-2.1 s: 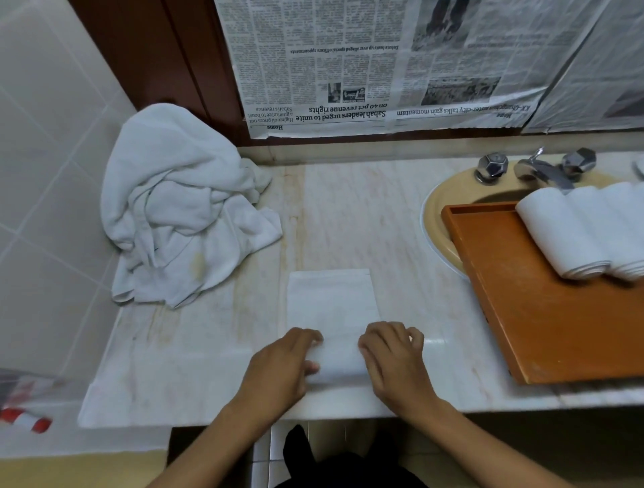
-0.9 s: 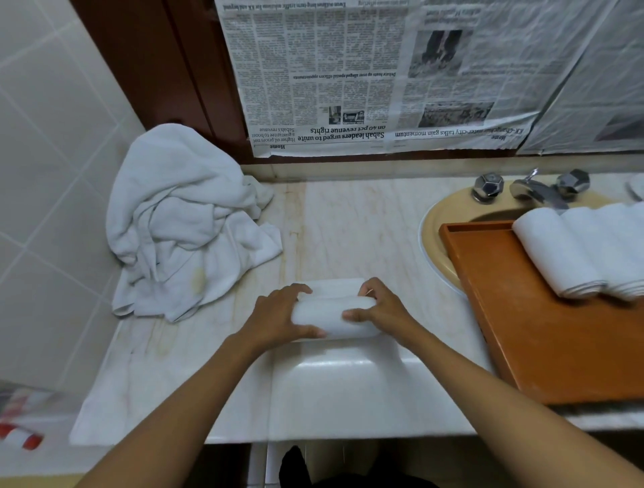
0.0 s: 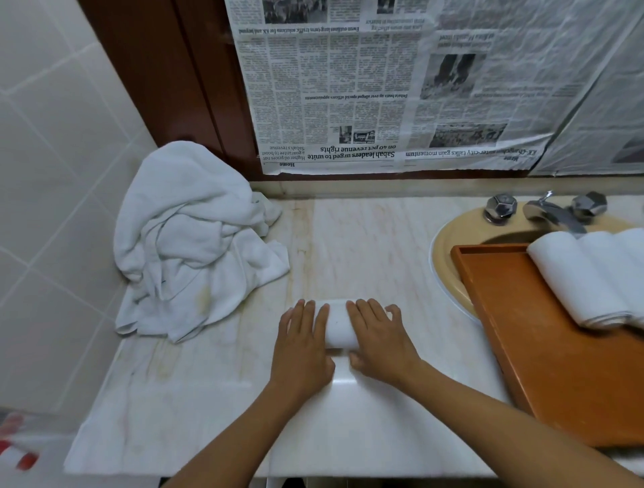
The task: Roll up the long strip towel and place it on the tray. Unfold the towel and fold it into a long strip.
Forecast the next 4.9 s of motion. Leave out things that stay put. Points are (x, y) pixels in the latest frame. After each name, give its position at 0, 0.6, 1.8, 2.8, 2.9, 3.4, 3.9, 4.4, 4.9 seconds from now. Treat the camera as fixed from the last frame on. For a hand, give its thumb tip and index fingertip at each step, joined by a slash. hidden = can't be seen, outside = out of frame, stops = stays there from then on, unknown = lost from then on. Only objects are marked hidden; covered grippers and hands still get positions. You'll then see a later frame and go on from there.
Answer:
white hand towel: (339, 324) (328, 297) (607, 280) (614, 266) (611, 265) (558, 247) stops
white hand towel: (183, 199) (183, 199) (183, 199) (183, 199) (183, 199) (183, 199) (183, 199) (191, 212) (190, 195)
left hand: (323, 365)/(322, 313) (324, 326)/(324, 280) (560, 271)/(518, 267) (577, 253)/(517, 259) (571, 261)/(524, 262) (443, 296)/(434, 274) (191, 288)/(181, 273) (150, 261)/(143, 261) (112, 131)/(128, 155)
right hand: (357, 360)/(353, 313) (331, 327)/(344, 299) (558, 320)/(570, 301) (613, 306)/(608, 282) (611, 309)/(609, 283) (502, 295)/(491, 284) (269, 279)/(267, 265) (245, 266)/(242, 263) (242, 218)/(242, 215)

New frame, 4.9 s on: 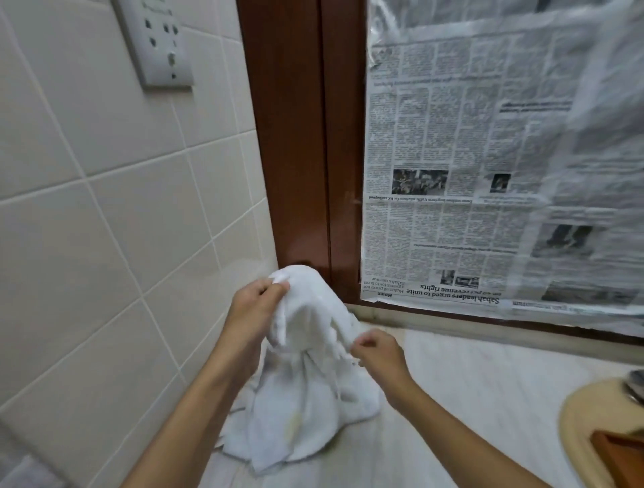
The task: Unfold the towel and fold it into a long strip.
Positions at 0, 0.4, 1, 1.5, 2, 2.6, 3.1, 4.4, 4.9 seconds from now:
white hand towel: (310, 322) (399, 304) (577, 378) (524, 349) (499, 386) (481, 455) outside (426, 470) (408, 393)
left hand: (284, 280)/(291, 300) (439, 194)/(451, 207) outside (527, 220)/(522, 240) (523, 287)/(530, 285) (434, 390)/(441, 386) outside/(515, 437) (429, 390)/(415, 352) (334, 344)/(358, 336)
right hand: (353, 353)/(354, 350) (444, 268)/(419, 231) outside/(599, 354) outside (588, 357)/(556, 307) (540, 404)/(533, 419) outside (535, 479)/outside (621, 306)/(600, 307)

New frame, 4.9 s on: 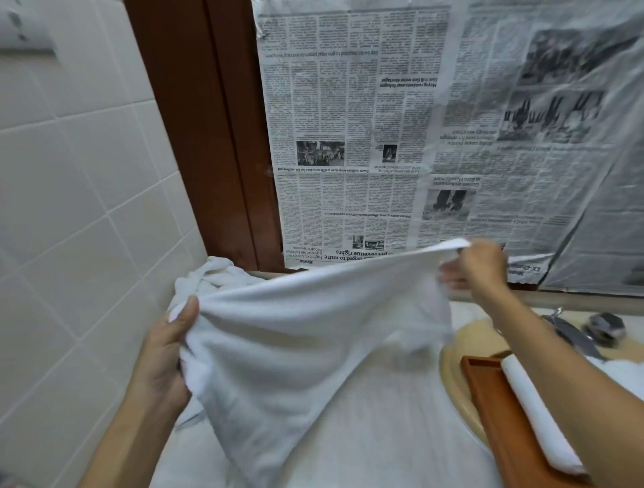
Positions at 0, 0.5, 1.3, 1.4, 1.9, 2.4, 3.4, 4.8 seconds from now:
white hand towel: (302, 342) (348, 362) (365, 410) (377, 421) (381, 434) (398, 429) (372, 460) (374, 417)
left hand: (201, 299)/(223, 290) (270, 472)/(248, 478) outside outside (322, 477)/(298, 462) (368, 459)/(384, 439) outside (355, 339)/(350, 325)
right hand: (466, 255)/(451, 257) (438, 400)/(437, 398) (414, 370)/(427, 346) (421, 378)/(441, 353) outside/(448, 478) outside/(451, 470) outside (392, 343)/(407, 330)

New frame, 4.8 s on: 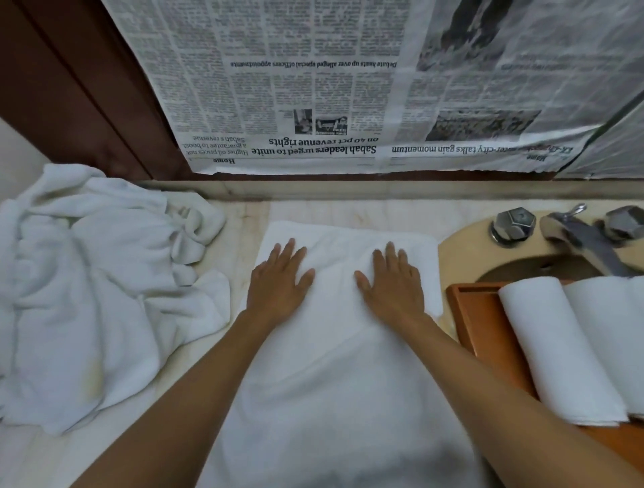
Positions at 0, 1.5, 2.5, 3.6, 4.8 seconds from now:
white hand towel: (337, 362) (322, 320) (322, 402) (317, 381) (314, 462)
left hand: (309, 270)/(302, 248) (289, 360)/(278, 331) (270, 448)/(257, 401) outside outside
right hand: (360, 271)/(378, 248) (356, 351)/(371, 318) (380, 440)/(397, 388) outside outside

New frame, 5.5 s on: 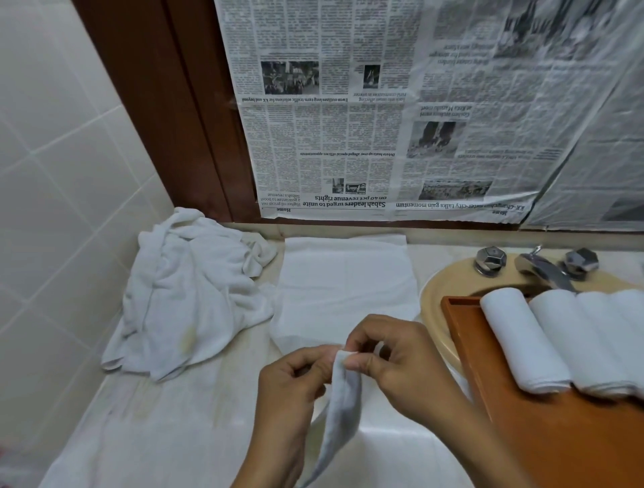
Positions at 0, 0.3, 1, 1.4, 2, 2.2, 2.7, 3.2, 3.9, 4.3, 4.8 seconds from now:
white hand towel: (344, 317) (344, 322) (347, 333) (345, 334) (345, 330) (344, 333) (349, 338) (340, 382) (331, 403) (312, 398) (331, 372)
left hand: (342, 354)/(347, 353) (348, 368)/(341, 369) (336, 389)/(344, 395) (354, 386)/(344, 382) (329, 377)/(333, 378) (329, 398)/(332, 381) (325, 402)/(316, 396) (229, 319)/(233, 320) (230, 287)/(232, 297) (243, 265)/(238, 280) (275, 241)/(279, 251)
right hand: (340, 358)/(346, 360) (341, 374)/(347, 376) (350, 391)/(355, 391) (336, 388)/(351, 388) (338, 394)/(346, 402) (327, 402)/(341, 411) (331, 406)/(353, 412) (376, 421)/(423, 425) (393, 483)/(439, 463) (371, 466)/(379, 486) (389, 460)/(422, 481)

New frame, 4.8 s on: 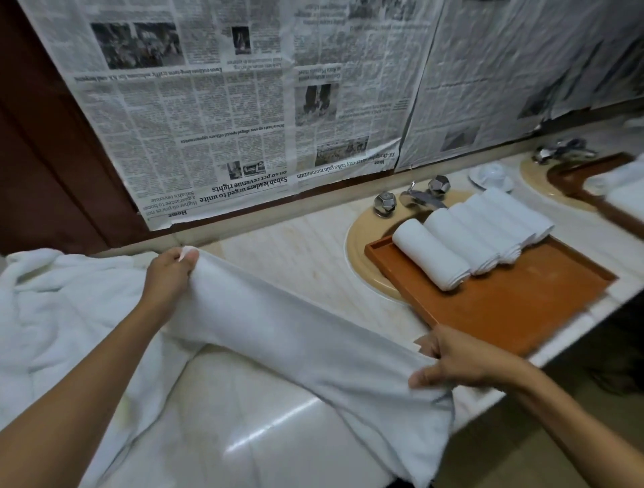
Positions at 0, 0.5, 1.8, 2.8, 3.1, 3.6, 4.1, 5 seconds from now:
white hand towel: (317, 347) (319, 330) (331, 329) (328, 330) (334, 333) (327, 334) (322, 334) (322, 320)
left hand: (192, 248)/(200, 257) (194, 233)/(201, 241) (272, 222)/(262, 213) (293, 257)/(279, 243) (315, 289)/(301, 272) (303, 276)/(292, 260) (294, 268)/(283, 252) (326, 299)/(317, 280)
right hand: (404, 386)/(431, 387) (417, 378)/(445, 387) (386, 333)/(407, 335) (391, 349)/(402, 356) (386, 360)/(396, 374) (404, 380)/(418, 385) (417, 394)/(443, 387) (414, 367)/(417, 374)

